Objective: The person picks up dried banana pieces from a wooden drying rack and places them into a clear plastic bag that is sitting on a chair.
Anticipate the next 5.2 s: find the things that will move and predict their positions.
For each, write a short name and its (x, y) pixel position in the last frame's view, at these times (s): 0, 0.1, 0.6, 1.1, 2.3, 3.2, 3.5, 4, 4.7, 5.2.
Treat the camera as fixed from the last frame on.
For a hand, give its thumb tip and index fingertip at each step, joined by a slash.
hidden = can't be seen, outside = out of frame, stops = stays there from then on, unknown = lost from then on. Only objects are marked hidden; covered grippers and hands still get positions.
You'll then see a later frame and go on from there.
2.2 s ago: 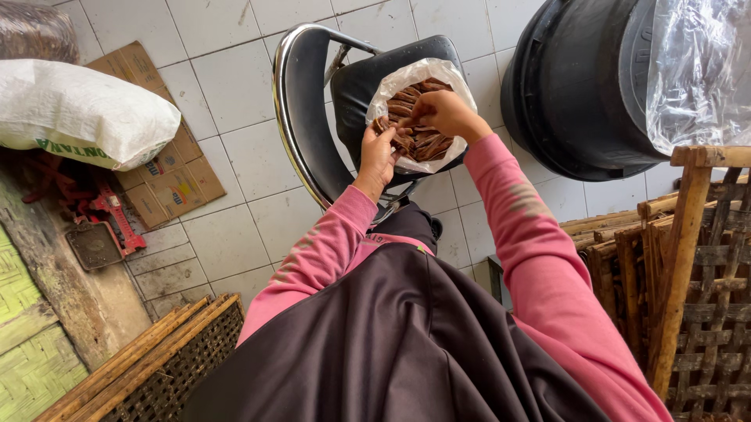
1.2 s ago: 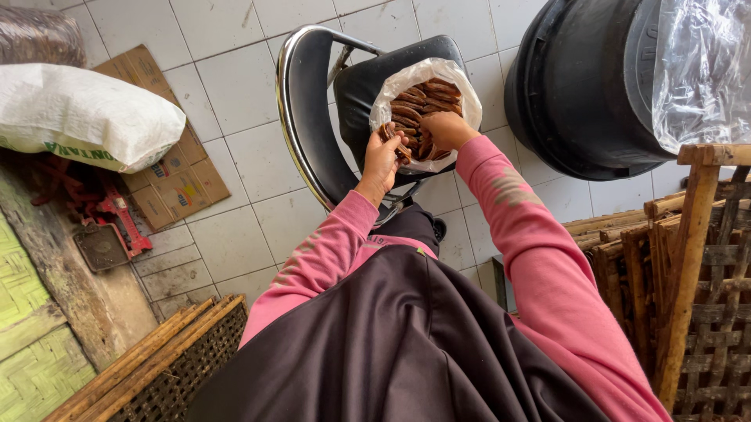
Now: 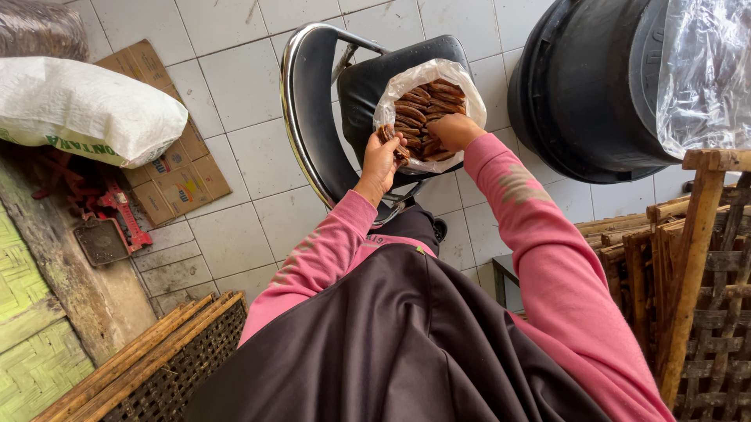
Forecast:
bunch of dried banana pieces: (394, 144) (394, 144) (402, 135) (428, 130) hidden hidden hidden hidden hidden hidden
bunch of dried banana pieces: hidden hidden hidden hidden hidden outside outside outside (626, 299) (417, 184)
left hand: (396, 136)/(394, 127) (396, 136)/(394, 127) (405, 135)/(401, 122) (420, 130)/(425, 126) (423, 120)/(421, 110) outside outside outside (620, 314)/(637, 288) (434, 186)/(424, 176)
right hand: (445, 142)/(436, 133) (446, 142)/(437, 134) (438, 145)/(436, 142) (440, 135)/(437, 127) (539, 235)/(541, 226) outside outside outside (633, 317)/(651, 299) (479, 169)/(475, 158)

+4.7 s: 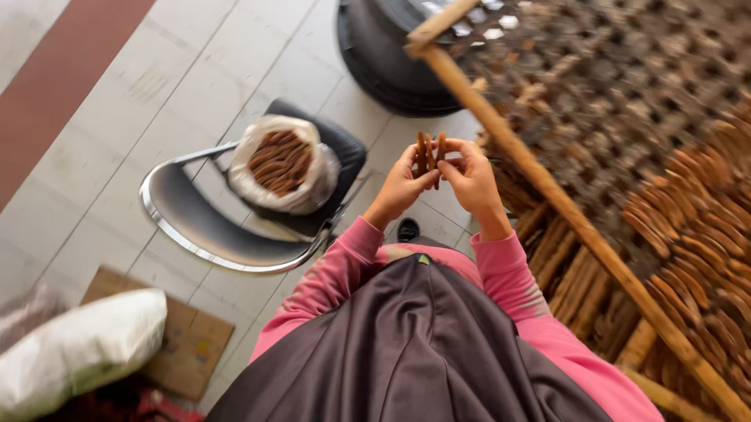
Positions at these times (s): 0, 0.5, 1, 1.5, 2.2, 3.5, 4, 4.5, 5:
bunch of dried banana pieces: (429, 157) (278, 212) (290, 211) (303, 189) (298, 182) hidden hidden hidden hidden
bunch of dried banana pieces: (649, 225) (649, 225) (649, 225) (649, 225) (649, 225) (649, 225) (649, 225) (729, 165) (614, 64)
left hand: (439, 169)/(437, 144) (288, 203)/(279, 203) (296, 208)/(293, 204) (310, 182)/(303, 183) (300, 186)/(295, 180) (343, 131)/(330, 124) (627, 148)/(632, 131) (662, 145)/(665, 132) (539, 108)/(545, 89)
right hand: (440, 163)/(439, 142) (312, 169)/(301, 165) (326, 166)/(323, 167) (312, 166)/(310, 167) (318, 177)/(317, 175) (479, 141)/(480, 128) (682, 154)/(726, 121) (677, 191)/(681, 179) (574, 110)/(579, 93)

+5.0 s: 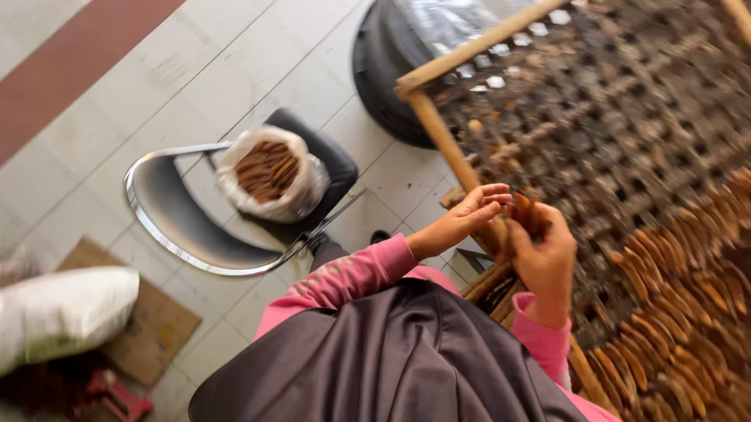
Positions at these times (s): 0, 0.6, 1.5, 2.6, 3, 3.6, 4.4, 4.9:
bunch of dried banana pieces: (521, 213) (277, 183) (280, 147) (279, 155) (277, 154) (275, 156) (279, 149) hidden
left hand: (489, 208)/(502, 192) (274, 172)/(271, 169) (289, 146)/(280, 141) (279, 150)/(277, 149) (278, 152)/(278, 151) (275, 154)/(272, 150) (277, 148)/(272, 147) (267, 116)/(257, 87)
right hand: (515, 222)/(524, 207) (306, 151)/(300, 138) (284, 135)/(284, 132) (298, 134)/(296, 130) (304, 137)/(301, 133) (300, 145)/(293, 135) (292, 142)/(286, 134) (281, 139)/(276, 137)

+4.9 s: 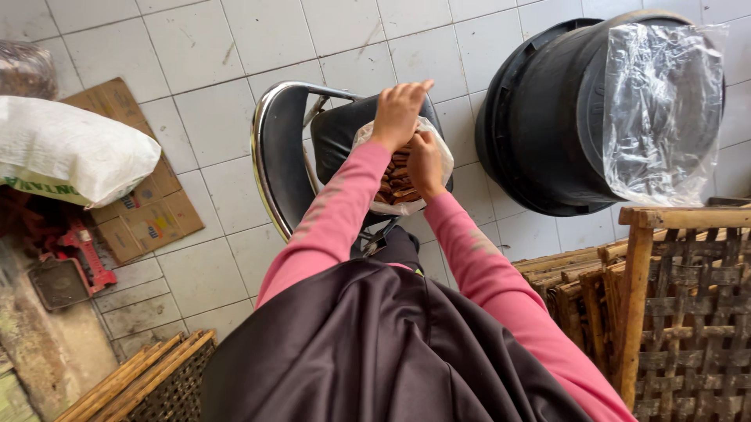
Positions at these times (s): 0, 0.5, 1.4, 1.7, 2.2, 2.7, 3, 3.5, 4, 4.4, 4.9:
bunch of dried banana pieces: hidden hidden outside outside outside outside outside (398, 132) (369, 119) (376, 105) (379, 108)
left hand: (413, 112)/(427, 79) (415, 122)/(426, 101) (607, 306)/(620, 283) outside/(735, 421) outside outside (749, 376)/outside (421, 131)/(395, 118) (379, 125)/(365, 116) (390, 109)/(380, 94) (393, 104)/(384, 100)
right hand: (412, 145)/(408, 139) (409, 153)/(414, 133) (676, 332)/(683, 324) outside outside outside outside (494, 165)/(485, 158) (406, 135)/(404, 128) (397, 121)/(401, 116) (399, 128)/(395, 109)

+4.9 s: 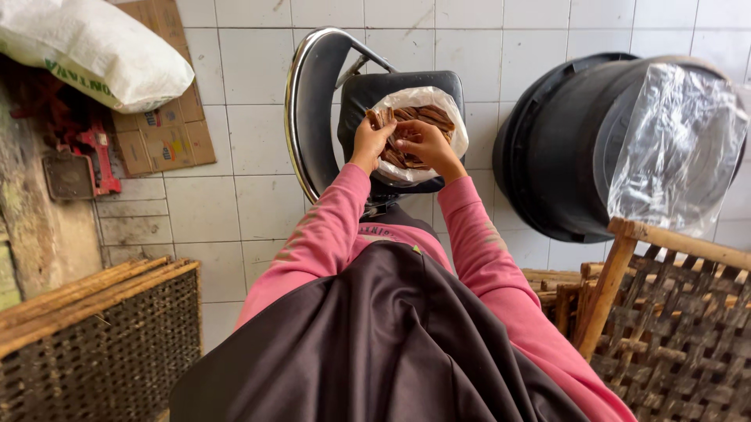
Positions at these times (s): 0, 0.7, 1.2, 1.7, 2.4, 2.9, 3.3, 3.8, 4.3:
bunch of dried banana pieces: (380, 122) (375, 130) (380, 130) (375, 112) (380, 116) (365, 111) (367, 116) hidden hidden
left hand: (394, 121)/(387, 116) (384, 125)/(384, 117) (396, 139)/(383, 125) (392, 113)/(384, 104) (394, 118)/(382, 110) (374, 109)/(370, 104) (374, 112)/(372, 105) (379, 122)/(359, 109) (370, 135)/(354, 118)
right hand: (396, 143)/(395, 125) (399, 150)/(398, 137) (398, 127)/(392, 125) (404, 140)/(400, 127) (399, 122)/(393, 113) (399, 141)/(399, 133) (397, 141)/(395, 132) (394, 131)/(392, 124) (395, 134)/(399, 129)

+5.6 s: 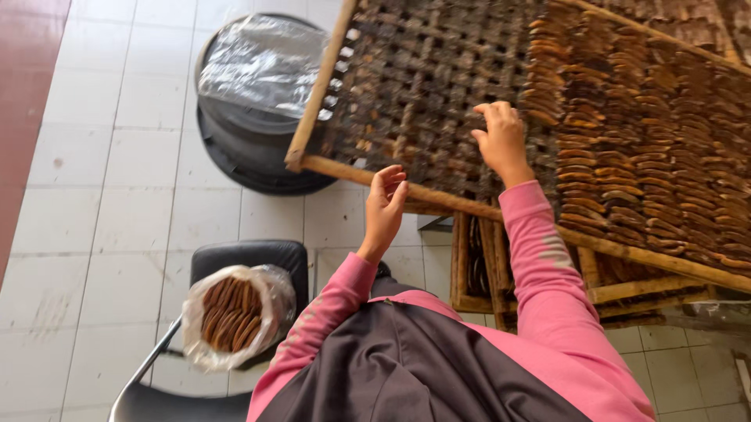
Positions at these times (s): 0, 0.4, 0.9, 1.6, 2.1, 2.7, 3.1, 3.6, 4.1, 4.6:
bunch of dried banana pieces: (541, 110) (541, 110) (513, 112) (474, 139) (481, 143) (484, 140) (485, 137) (478, 132) (479, 140) (476, 139)
single dried banana piece: hidden hidden hidden hidden hidden (496, 108) (494, 115) (486, 102) (462, 152) (460, 152)
left hand: (404, 185)/(399, 169) (443, 157)/(439, 144) (463, 132)/(461, 125) (445, 129)/(455, 125) (451, 129)/(459, 125) (459, 121)/(463, 121) (452, 122)/(467, 118) (436, 121)/(461, 114) stops
right hand: (473, 131)/(478, 111) (513, 129)/(516, 90) (497, 126)/(496, 117) (494, 124)/(494, 119) (492, 124)/(493, 117) (499, 117)/(503, 103) (499, 118)/(499, 106) (493, 106)/(491, 100) (500, 89)/(496, 80) (500, 112)/(506, 93)

